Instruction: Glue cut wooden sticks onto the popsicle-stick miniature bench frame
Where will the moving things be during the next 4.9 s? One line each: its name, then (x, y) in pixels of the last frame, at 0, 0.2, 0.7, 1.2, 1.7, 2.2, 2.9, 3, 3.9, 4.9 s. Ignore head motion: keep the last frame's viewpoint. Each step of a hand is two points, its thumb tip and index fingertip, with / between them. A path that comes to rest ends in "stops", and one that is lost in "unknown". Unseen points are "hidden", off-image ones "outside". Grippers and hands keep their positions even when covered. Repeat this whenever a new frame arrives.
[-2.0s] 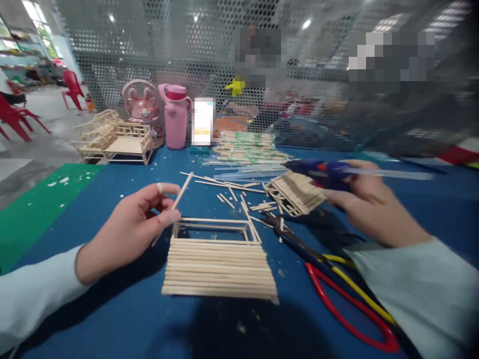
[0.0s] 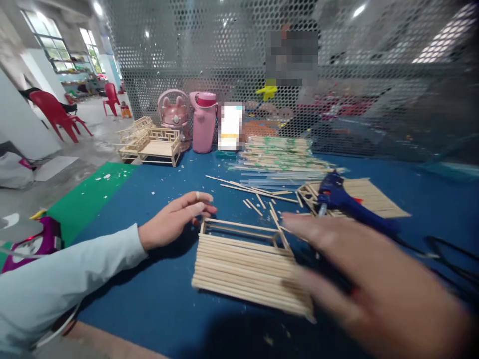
left hand: (205, 203)/(212, 202) (209, 224)/(217, 212) (203, 233)/(217, 212) (204, 234)/(218, 215) (243, 288)/(247, 235) (254, 303)/(256, 257) (255, 301)/(255, 255) (255, 301)/(255, 255) (229, 295)/(219, 211) (222, 280)/(215, 227)
right hand: (298, 265)/(288, 225) (226, 318)/(222, 248) (226, 298)/(224, 247) (230, 286)/(226, 247) (292, 324)/(294, 217) (286, 319)/(278, 249) (288, 314)/(280, 250) (289, 314)/(278, 251) (302, 328)/(286, 231) (286, 315)/(278, 237)

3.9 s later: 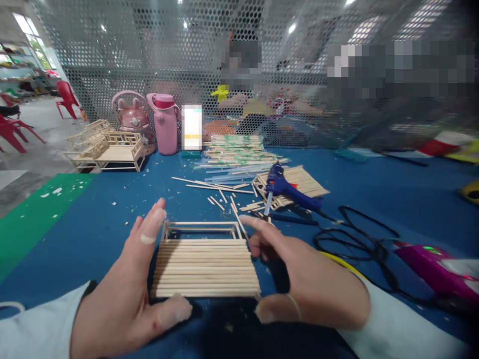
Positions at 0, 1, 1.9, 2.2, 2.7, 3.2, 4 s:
thin wooden stick: hidden hidden hidden hidden hidden (205, 185) (218, 171)
left hand: (185, 292)/(167, 212) (184, 278)/(177, 227) (174, 275)/(164, 225) (170, 276)/(161, 225) (176, 273)/(167, 225) (155, 224)/(148, 198) (152, 205)/(160, 199)
right hand: (250, 303)/(238, 220) (239, 296)/(233, 226) (238, 285)/(237, 233) (242, 289)/(247, 232) (215, 308)/(209, 237) (235, 193)/(227, 191) (245, 186)/(237, 183)

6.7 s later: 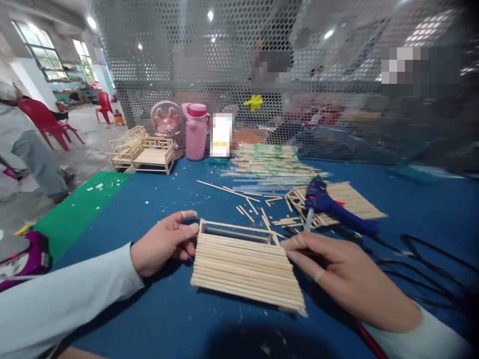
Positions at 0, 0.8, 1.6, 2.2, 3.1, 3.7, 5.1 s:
thin wooden stick: (241, 239) (248, 216) (261, 230) (264, 238) (304, 243) (305, 221) (247, 202)
blue-handled cutting pliers: hidden hidden hidden (333, 252) (314, 158) (408, 176) (269, 219)
left hand: (203, 225)/(199, 217) (201, 192)/(196, 171) (259, 237)/(244, 241) (263, 242)/(249, 250) (307, 261)/(266, 296) (303, 239)/(291, 274) (260, 211)/(237, 238)
right hand: (284, 248)/(281, 256) (303, 229)/(292, 230) (336, 227)/(317, 204) (352, 258)/(340, 253) (336, 240)/(326, 188) (404, 290)/(311, 168) (297, 257)/(259, 217)

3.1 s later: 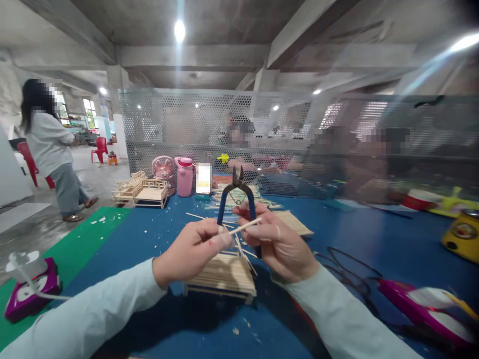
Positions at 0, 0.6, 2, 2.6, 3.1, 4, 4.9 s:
thin wooden stick: (232, 231) (228, 219) (214, 219) (213, 226) (222, 235) (219, 250) (213, 252)
blue-handled cutting pliers: (237, 196) (263, 203) (232, 235) (268, 228) (268, 264) hidden hidden
left hand: (231, 236)/(219, 257) (226, 225)/(227, 243) (220, 223)/(210, 241) (215, 229)/(223, 238) (210, 250)/(229, 232) (182, 235)/(183, 234) (192, 241)/(191, 243)
right hand: (243, 229)/(241, 209) (262, 243)/(235, 200) (248, 256)/(225, 233) (279, 245)/(264, 230) (263, 276)/(271, 252) (241, 248)/(235, 257) (237, 252)/(230, 257)

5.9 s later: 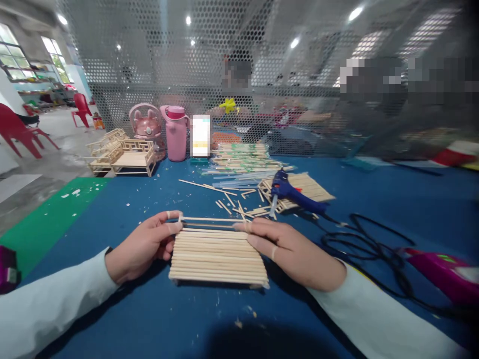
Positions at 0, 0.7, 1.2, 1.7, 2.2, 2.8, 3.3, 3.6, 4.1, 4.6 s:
blue hot glue gun: (292, 192) (292, 192) (292, 192) (292, 192) (292, 192) (292, 192) (285, 190) (285, 189) (332, 172) (311, 215)
thin wooden stick: (213, 231) (216, 233) (215, 237) (216, 238) (215, 238) (230, 240) (221, 210) (182, 203) (165, 210) (168, 213)
left hand: (185, 222)/(184, 218) (185, 226)/(185, 220) (184, 225)/(185, 220) (185, 227)/(183, 222) (179, 221)/(173, 207) (221, 235)/(212, 251) (212, 212)/(210, 226) (181, 206)/(173, 220) (177, 217)/(177, 224) (181, 225)/(180, 229)
right hand: (247, 234)/(230, 226) (251, 239)/(240, 235) (246, 243)/(240, 242) (254, 247)/(253, 247) (251, 247)/(253, 244) (299, 199)/(286, 188) (279, 200)/(281, 188) (284, 202)/(286, 193) (322, 191)/(315, 189) (316, 221)/(311, 236)

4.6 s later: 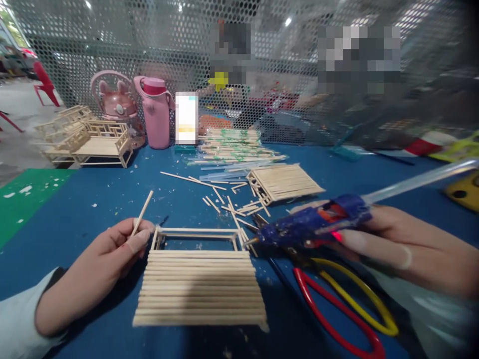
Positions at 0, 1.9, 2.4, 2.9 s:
blue hot glue gun: (318, 221) hidden hidden (305, 172)
thin wooden stick: (140, 219) (131, 202) (133, 204) (151, 212)
left hand: (156, 235)/(156, 238) (131, 212)/(139, 211) (135, 212)/(141, 212) (149, 225)/(162, 209)

